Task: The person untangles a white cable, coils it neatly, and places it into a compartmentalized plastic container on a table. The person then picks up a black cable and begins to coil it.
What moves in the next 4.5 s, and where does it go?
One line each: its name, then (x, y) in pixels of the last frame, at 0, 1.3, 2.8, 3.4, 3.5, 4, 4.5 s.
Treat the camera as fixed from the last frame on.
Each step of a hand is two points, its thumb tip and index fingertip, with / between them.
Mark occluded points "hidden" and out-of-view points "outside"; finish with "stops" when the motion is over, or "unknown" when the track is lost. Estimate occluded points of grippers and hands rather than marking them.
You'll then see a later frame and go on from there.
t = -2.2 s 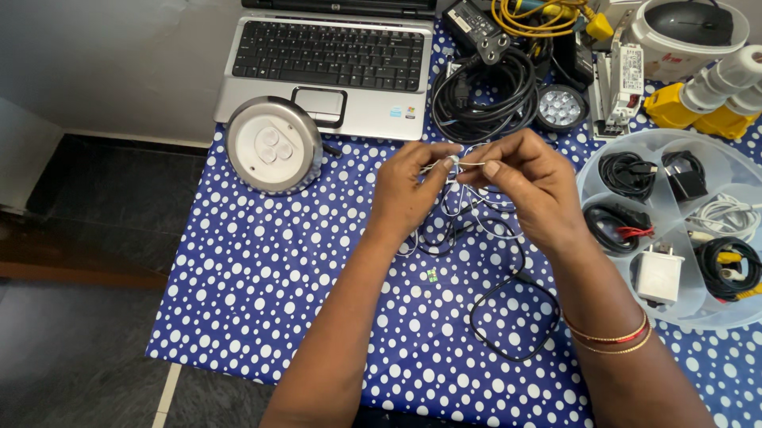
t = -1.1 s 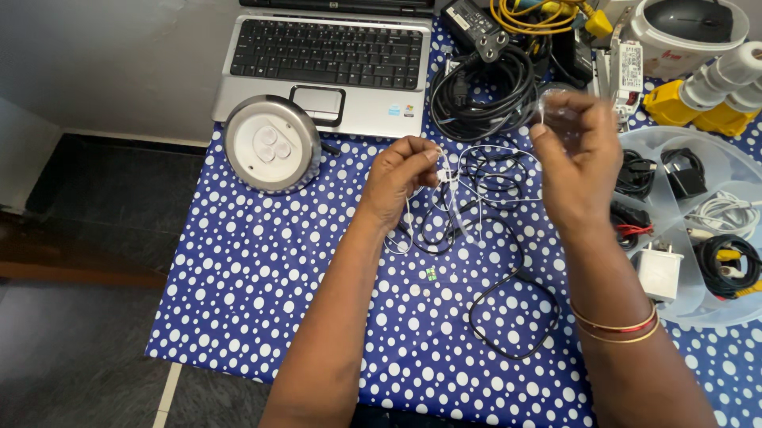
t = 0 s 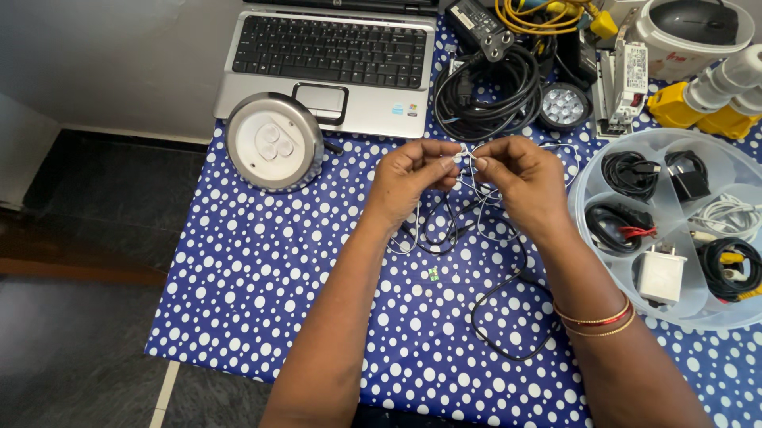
thin white earphone cable: (466, 178) (459, 184) (452, 179) (446, 176) (445, 177) (430, 171) (446, 156)
left hand: (447, 160)/(455, 149) (454, 169)/(454, 163) (433, 151)/(440, 167) (391, 131)/(412, 148) (394, 130)/(420, 153) (372, 138)/(376, 115) (351, 124)/(320, 87)
right hand: (480, 161)/(479, 156) (467, 169)/(471, 161) (464, 173)/(471, 169) (460, 180)/(467, 175) (461, 178)/(467, 174) (473, 171)/(480, 168) (519, 141)/(524, 139)

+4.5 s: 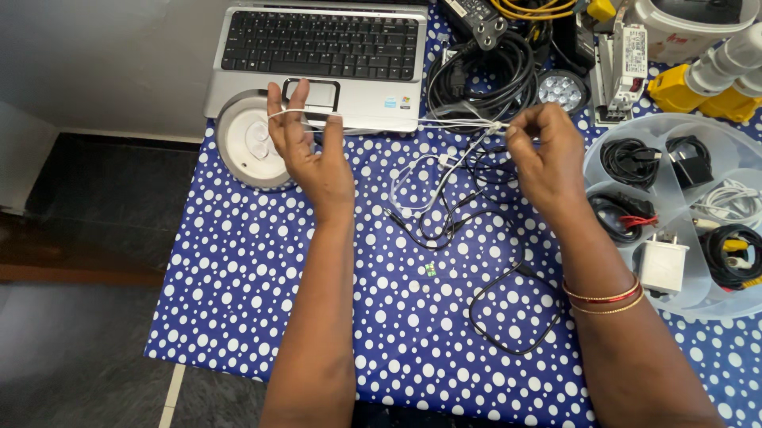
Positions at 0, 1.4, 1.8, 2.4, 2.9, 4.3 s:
thin white earphone cable: (438, 149) (433, 197) (421, 199) (443, 186) (449, 154) (436, 177)
left hand: (340, 119)/(306, 81) (445, 156)/(450, 143) (388, 127)/(384, 120) (429, 179)/(441, 183) (390, 172)/(400, 179) (438, 152)/(447, 151)
right hand: (512, 130)/(519, 128) (475, 156)/(477, 149) (479, 157)/(480, 148) (483, 150)/(484, 136) (509, 133)/(518, 120) (470, 166)/(469, 144)

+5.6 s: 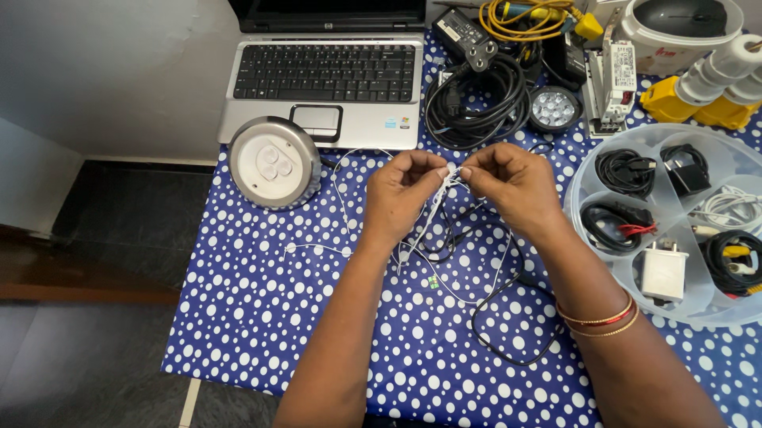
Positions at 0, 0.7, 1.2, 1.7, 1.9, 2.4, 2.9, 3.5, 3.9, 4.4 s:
left hand: (442, 172)/(440, 166) (436, 169)/(433, 168) (437, 171)/(440, 169) (443, 180)/(442, 172) (443, 182)/(443, 178) (435, 181)/(440, 180) (434, 189)/(436, 192) (430, 174)/(437, 179) (438, 182)/(435, 196) (425, 170)/(427, 196)
right hand: (466, 171)/(467, 171) (465, 169)/(471, 164) (461, 174)/(466, 169) (455, 176)/(459, 171) (455, 178)/(457, 172) (451, 179)/(456, 173) (455, 180)/(446, 172) (452, 183)/(458, 178) stops

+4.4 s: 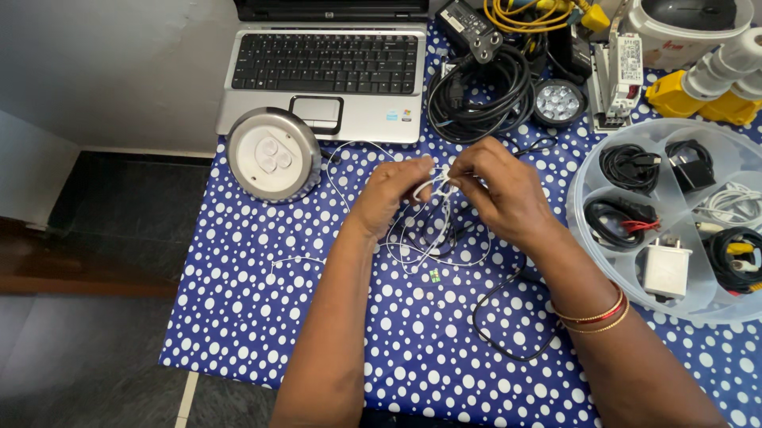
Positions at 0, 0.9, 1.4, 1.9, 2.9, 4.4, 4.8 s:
thin white earphone cable: (431, 214) (413, 210) (415, 197) (419, 178) (460, 138) (493, 181) (470, 174)
left hand: (427, 163)/(428, 190) (408, 158)/(422, 201) (390, 171)/(396, 181) (313, 152)/(317, 146) (424, 155)/(414, 163) (504, 126)/(509, 122) (471, 117)/(469, 108)
right hand: (456, 179)/(458, 170) (448, 195)/(445, 187) (462, 176)/(465, 168) (473, 162)/(479, 157) (537, 121)/(544, 117) (529, 142)/(534, 117) (525, 104)/(517, 119)

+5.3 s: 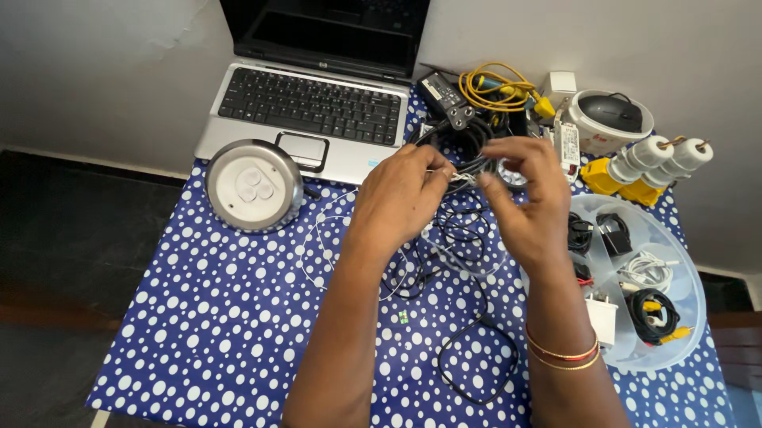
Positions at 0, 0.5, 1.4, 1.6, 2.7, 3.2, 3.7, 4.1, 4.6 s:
thin white earphone cable: (431, 224) (451, 230) (448, 222) (448, 225) (459, 215) (448, 183) (440, 194) (456, 221) (459, 233)
left hand: (450, 170)/(443, 170) (466, 184)/(459, 169) (467, 171)/(462, 173) (469, 177)/(460, 175) (455, 160)/(442, 180) (404, 154)/(385, 168) (409, 148)/(401, 163) (450, 151)/(437, 167) (466, 158)/(455, 169)
right hand: (483, 177)/(492, 155) (477, 180)/(494, 165) (481, 179)/(486, 169) (481, 179)/(485, 169) (495, 186)/(491, 187) (685, 164)/(657, 173) (610, 163)/(641, 131) (497, 198)/(498, 189) (470, 194)/(473, 185)

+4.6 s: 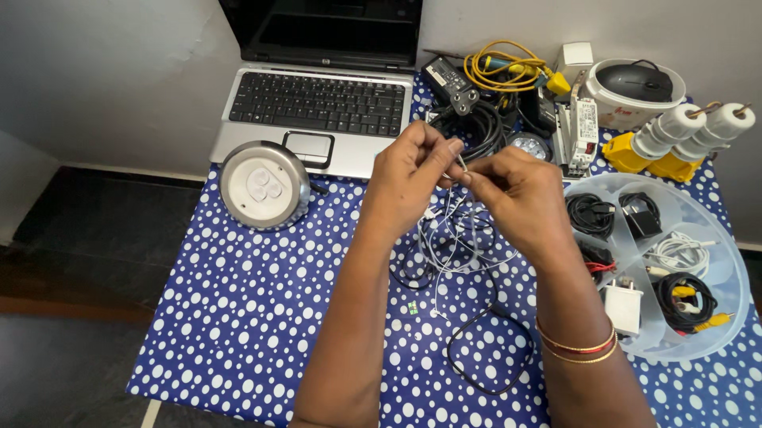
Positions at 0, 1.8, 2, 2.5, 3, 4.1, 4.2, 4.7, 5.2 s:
thin white earphone cable: (455, 220) (459, 184) (440, 181) (450, 200) (453, 208) (452, 200) (452, 199) (444, 207) (448, 209)
left hand: (455, 142)/(446, 155) (366, 140)/(368, 154) (409, 140)/(407, 157) (440, 139)/(439, 154) (442, 134)/(448, 143) (422, 131)/(419, 143) (424, 133)/(424, 145) (438, 134)/(432, 147) (433, 137)/(425, 148)
right hand: (465, 180)/(469, 170) (644, 141)/(645, 136) (491, 184)/(507, 165) (463, 174)/(471, 146) (462, 184)/(467, 158) (491, 152)/(489, 159) (483, 162)/(482, 159) (445, 190)/(448, 162) (488, 160)/(478, 162)

